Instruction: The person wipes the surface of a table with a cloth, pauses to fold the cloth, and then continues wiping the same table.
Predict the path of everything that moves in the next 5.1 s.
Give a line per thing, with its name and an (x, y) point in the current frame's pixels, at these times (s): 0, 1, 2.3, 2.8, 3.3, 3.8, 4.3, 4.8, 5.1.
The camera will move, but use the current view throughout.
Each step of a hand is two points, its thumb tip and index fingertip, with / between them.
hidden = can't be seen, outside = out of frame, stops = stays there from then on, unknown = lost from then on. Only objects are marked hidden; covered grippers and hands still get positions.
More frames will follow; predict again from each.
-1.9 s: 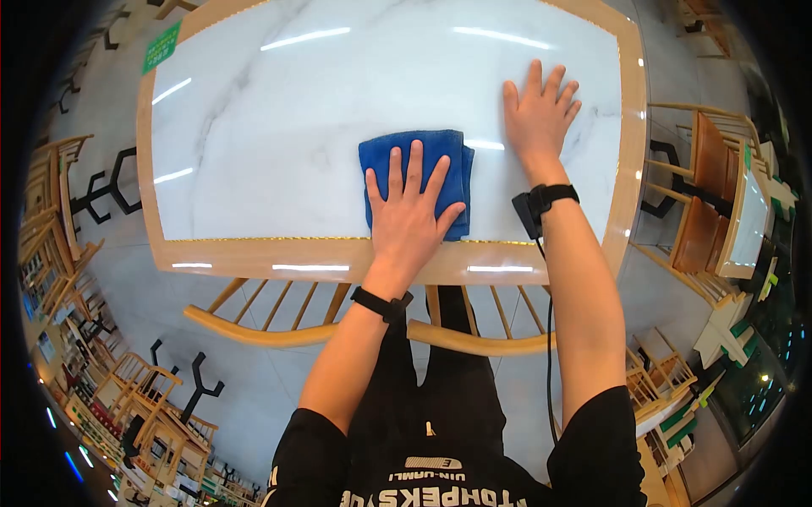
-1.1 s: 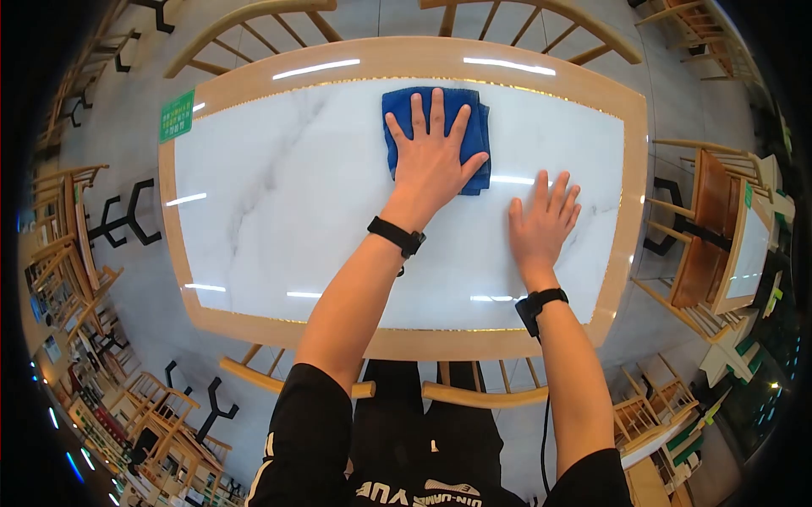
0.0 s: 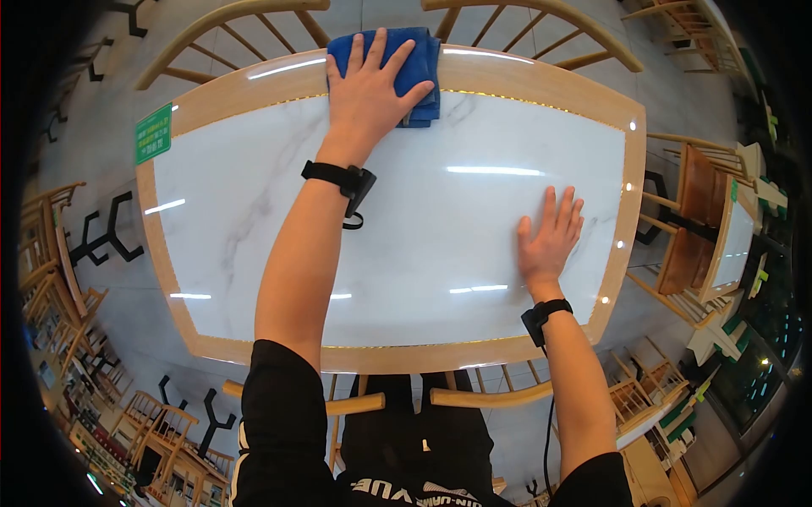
blue folded cloth: (384, 77) (374, 176) hidden (379, 353) (377, 356) (350, 357) (343, 353) (326, 299) (316, 253)
left hand: (428, 85)/(411, 42) (418, 192)/(404, 146) unknown

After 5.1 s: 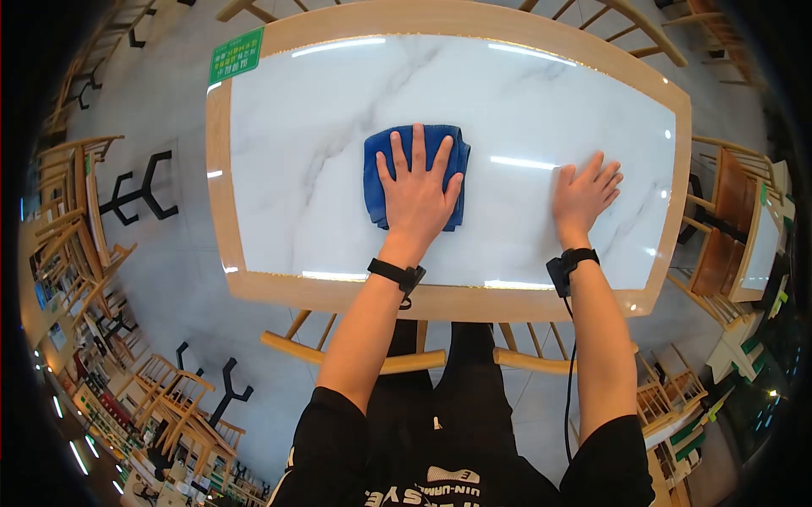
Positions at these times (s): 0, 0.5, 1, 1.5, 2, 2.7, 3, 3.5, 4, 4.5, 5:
blue folded cloth: (415, 176) (420, 93) (423, 31) (370, 25) (366, 39) (364, 110) (364, 145) (364, 198) (366, 240) (367, 266) (369, 289)
left hand: (457, 174)/(448, 139) (463, 92)/(454, 58) (464, 26)/outside (409, 18)/outside (409, 35)/(392, 4) (410, 109)/(391, 71) (409, 144)/(389, 106) (407, 201)/(389, 164) (407, 248)/(390, 211) unknown

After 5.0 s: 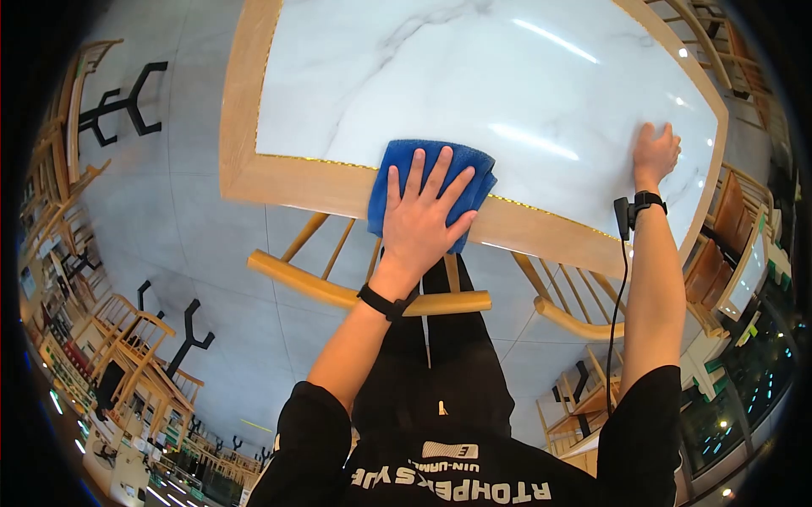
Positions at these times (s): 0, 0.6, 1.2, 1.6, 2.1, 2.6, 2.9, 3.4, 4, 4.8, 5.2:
blue folded cloth: (429, 194) (364, 192) (370, 131) (387, 53) outside outside outside outside outside (322, 32) (312, 90)
left hand: (471, 212)/(470, 170) (405, 204)/(395, 163) (417, 136)/(406, 91) (433, 59)/(427, 17) outside outside outside outside outside (376, 33)/outside (363, 98)/(347, 49)
right hand: (648, 123)/(669, 124) (620, 71)/(639, 61) (511, 25)/(540, 2) (510, 30)/(539, 5) (511, 34)/(541, 6) (513, 38)/(539, 9) (514, 40)/(540, 7) (518, 41)/(540, 7) (517, 37)/(540, 6) (521, 32)/(541, 5) (523, 29)/(544, 4)

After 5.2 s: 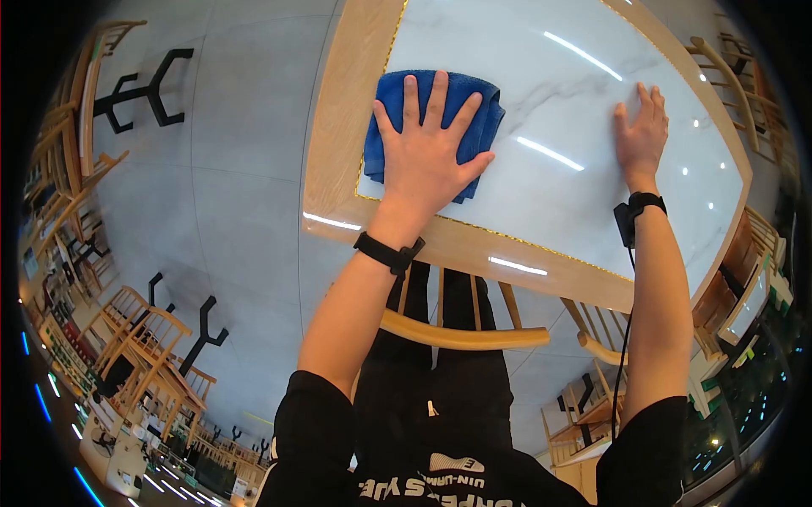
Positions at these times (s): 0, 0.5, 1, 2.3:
blue folded cloth: (431, 134) (412, 190) (380, 222) outside
left hand: (485, 156)/(478, 100) (463, 213)/(455, 161) (426, 250)/(414, 206) outside

